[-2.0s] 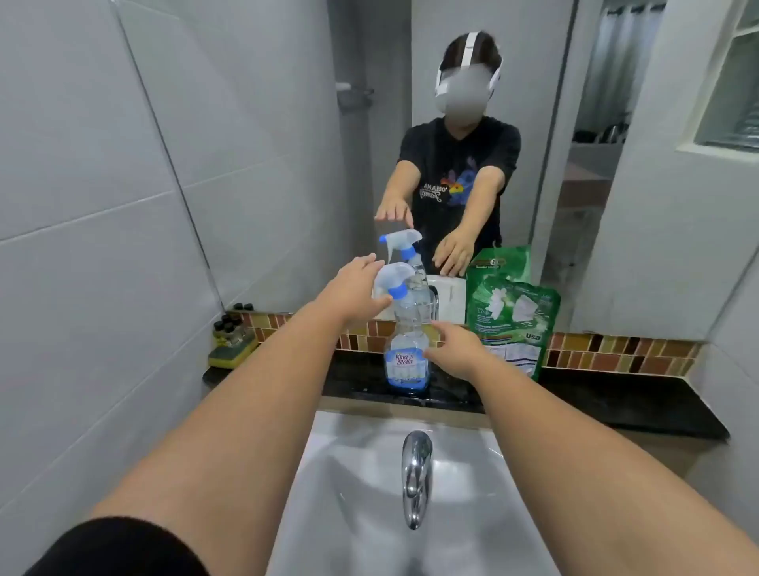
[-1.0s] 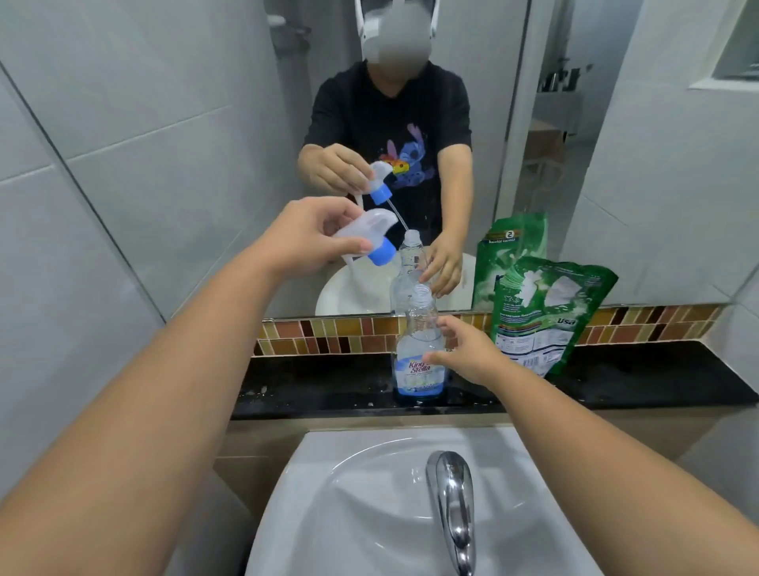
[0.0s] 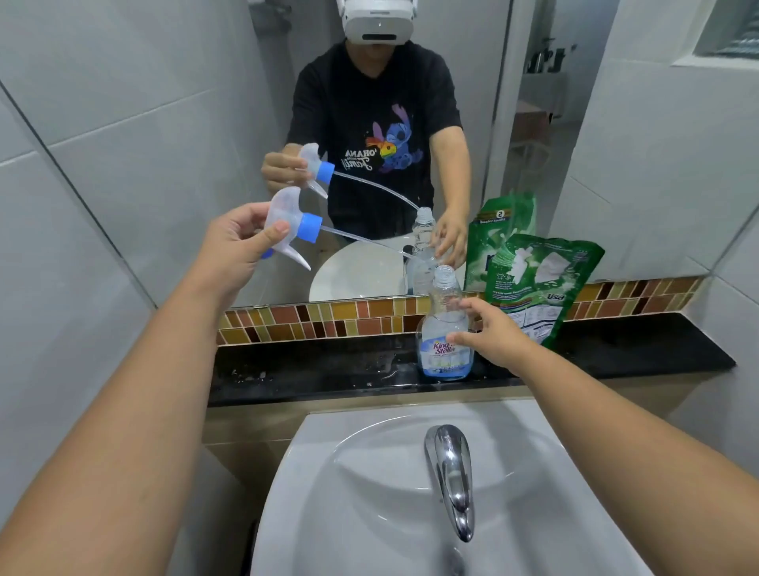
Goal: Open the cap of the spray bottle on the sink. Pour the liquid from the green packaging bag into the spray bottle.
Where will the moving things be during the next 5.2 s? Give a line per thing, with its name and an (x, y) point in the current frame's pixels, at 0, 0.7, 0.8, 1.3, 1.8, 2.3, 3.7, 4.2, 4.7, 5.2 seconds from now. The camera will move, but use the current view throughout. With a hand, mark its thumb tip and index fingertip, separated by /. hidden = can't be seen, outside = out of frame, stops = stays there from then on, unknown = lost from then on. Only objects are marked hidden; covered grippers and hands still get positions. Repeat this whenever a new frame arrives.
white and blue spray head with tube: (291, 221) (277, 208) (270, 221) (267, 340) (348, 428) (383, 437) stops
green refill pouch: (537, 289) (537, 289) (537, 289) (537, 289) (537, 289) (537, 289) (532, 267) (550, 236) (544, 221) (537, 207)
clear bottle with blue label: (446, 336) (446, 336) (446, 336) (446, 336) (446, 336) (446, 336) (463, 322) (447, 326) (432, 326) (425, 327)
left hand: (289, 221)/(292, 210) (273, 207)/(278, 191) (266, 222)/(268, 206) (261, 341)/(267, 335) (344, 430)/(347, 432) (374, 437)/(371, 434) (449, 350)/(433, 328) (445, 348)/(432, 318) (433, 345)/(419, 313) (427, 345)/(415, 313)
right hand: (445, 337)/(451, 306) (446, 340)/(455, 309) (446, 340)/(455, 307) (484, 347)/(487, 317) (566, 345)/(582, 328) (531, 348)/(536, 338) (578, 284)/(572, 280) (608, 221)/(602, 211) (595, 170)/(580, 167) (582, 147)/(563, 141)

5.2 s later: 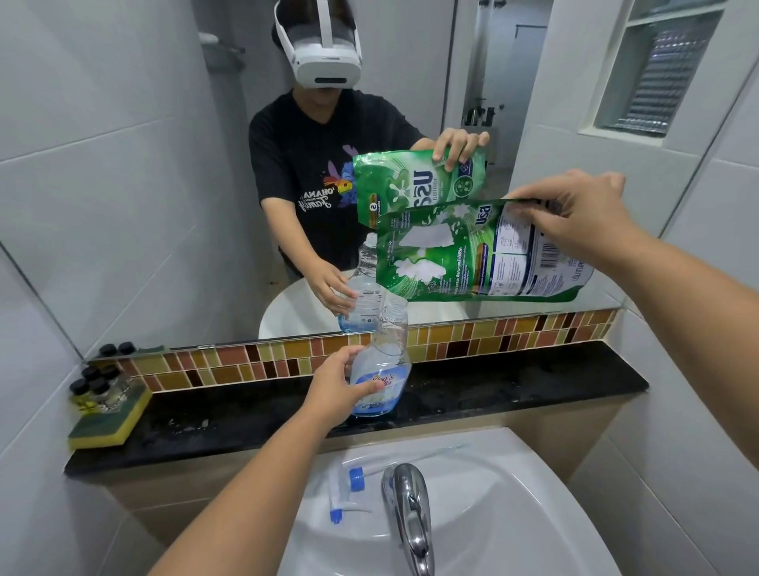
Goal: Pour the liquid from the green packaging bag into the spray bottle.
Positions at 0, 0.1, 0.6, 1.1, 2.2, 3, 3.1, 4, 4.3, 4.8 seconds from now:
green refill pouch: (480, 252) (479, 250) (469, 243) (464, 241) (455, 236) (452, 233) (451, 231) (449, 233) stops
left hand: (383, 382)/(371, 349) (382, 383)/(369, 351) (379, 382)/(365, 350) (378, 384)/(364, 354) (375, 385)/(360, 354) (377, 387)/(360, 355) (377, 386)/(360, 355) (376, 390)/(360, 358) stops
right hand: (515, 201)/(500, 196) (512, 200)/(497, 194) (500, 196)/(480, 189) (490, 186)/(471, 180) (467, 177)/(457, 171) (463, 174)/(452, 170) (461, 172)/(451, 168) (461, 170)/(451, 168) (458, 170)/(449, 169) (454, 170)/(446, 169)

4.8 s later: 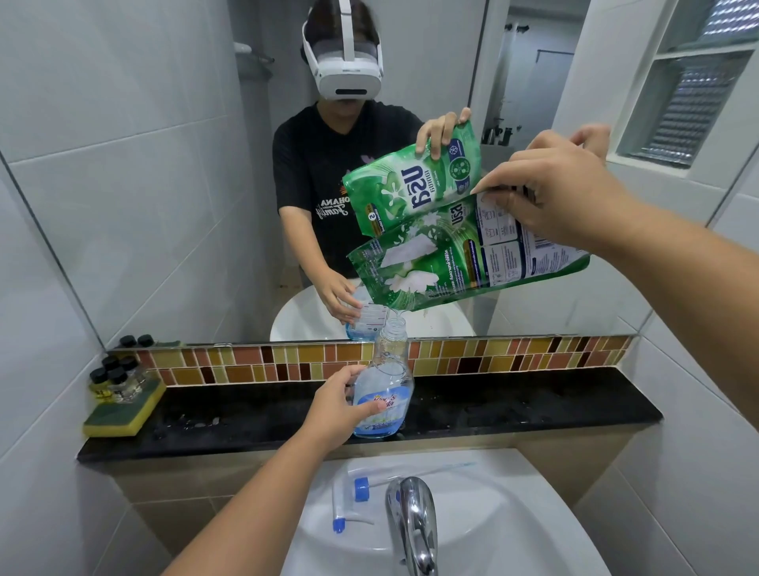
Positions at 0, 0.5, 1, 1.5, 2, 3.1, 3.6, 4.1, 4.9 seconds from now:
green refill pouch: (470, 248) (470, 247) (468, 247) (462, 262) (463, 274) (476, 300) (479, 292) (497, 297) (477, 285)
right hand: (486, 189)/(477, 187) (487, 185)/(478, 185) (486, 188)/(478, 186) (485, 208)/(472, 204) (493, 226)/(480, 221) (519, 269)/(514, 273) (525, 266)/(515, 272) (546, 265)/(538, 273) (509, 243)/(504, 244)

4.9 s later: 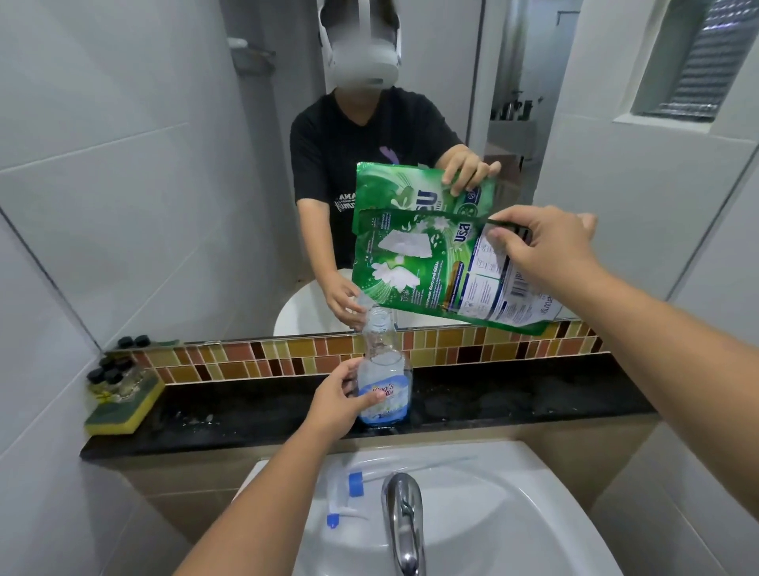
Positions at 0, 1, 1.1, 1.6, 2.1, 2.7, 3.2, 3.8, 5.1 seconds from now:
green refill pouch: (457, 268) (449, 251) (448, 250) (443, 248) (438, 248) (436, 245) (437, 245) (436, 239) (440, 234)
right hand: (489, 220)/(484, 222) (475, 194)/(463, 194) (473, 193)/(461, 194) (466, 191)/(453, 186) (457, 190)/(446, 185) (452, 185)/(442, 181) (448, 184)/(442, 179) (452, 179)/(444, 175) (458, 172)/(450, 166)

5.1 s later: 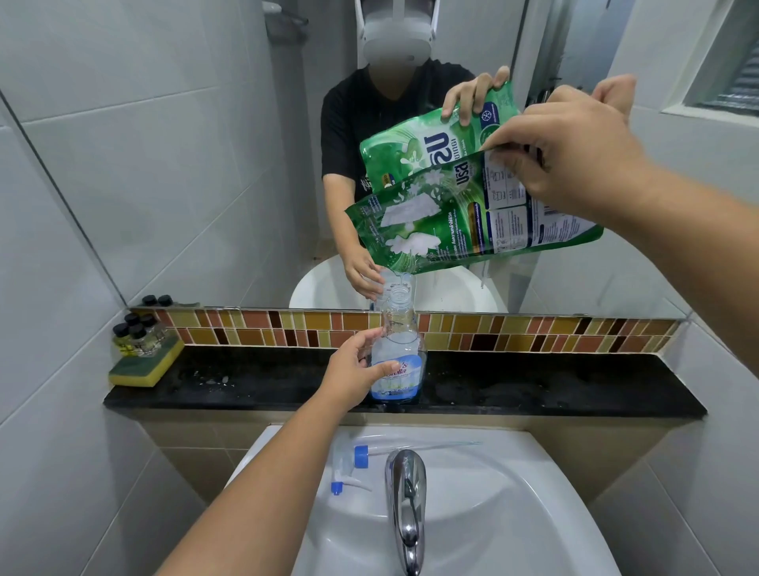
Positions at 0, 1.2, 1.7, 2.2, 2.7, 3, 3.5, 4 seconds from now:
green refill pouch: (472, 214) (472, 216) (471, 216) (476, 235) (492, 255) (490, 257) (498, 258) (506, 256)
right hand: (498, 149)/(490, 143) (500, 150)/(490, 143) (498, 152)/(488, 147) (510, 181)/(498, 178) (529, 209)/(521, 205) (529, 212)/(521, 207) (534, 213)/(527, 207) (555, 217)/(549, 217)

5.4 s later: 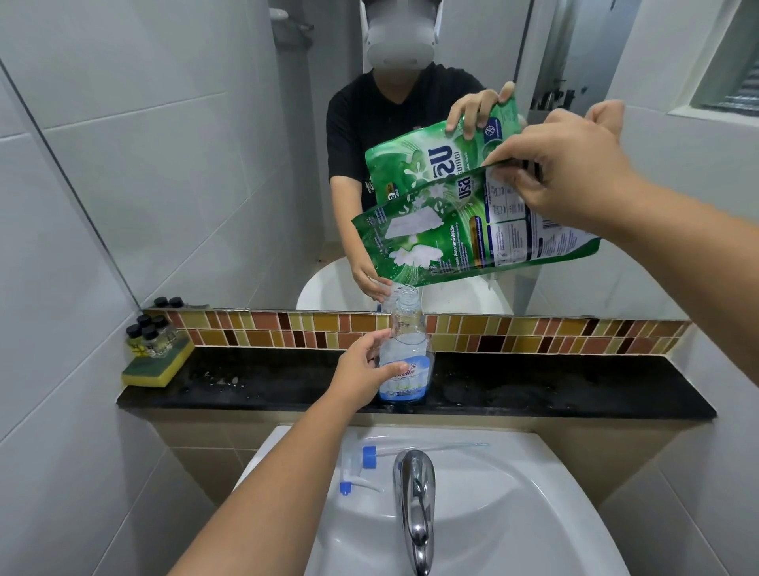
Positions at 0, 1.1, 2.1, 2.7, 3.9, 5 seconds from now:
green refill pouch: (474, 227) (470, 225) (479, 218) (481, 221) (480, 240) (491, 271)
right hand: (499, 167)/(488, 162) (494, 163)/(484, 158) (506, 156)/(496, 151) (507, 160)/(500, 156) (512, 185)/(499, 179) (546, 239)/(536, 232)

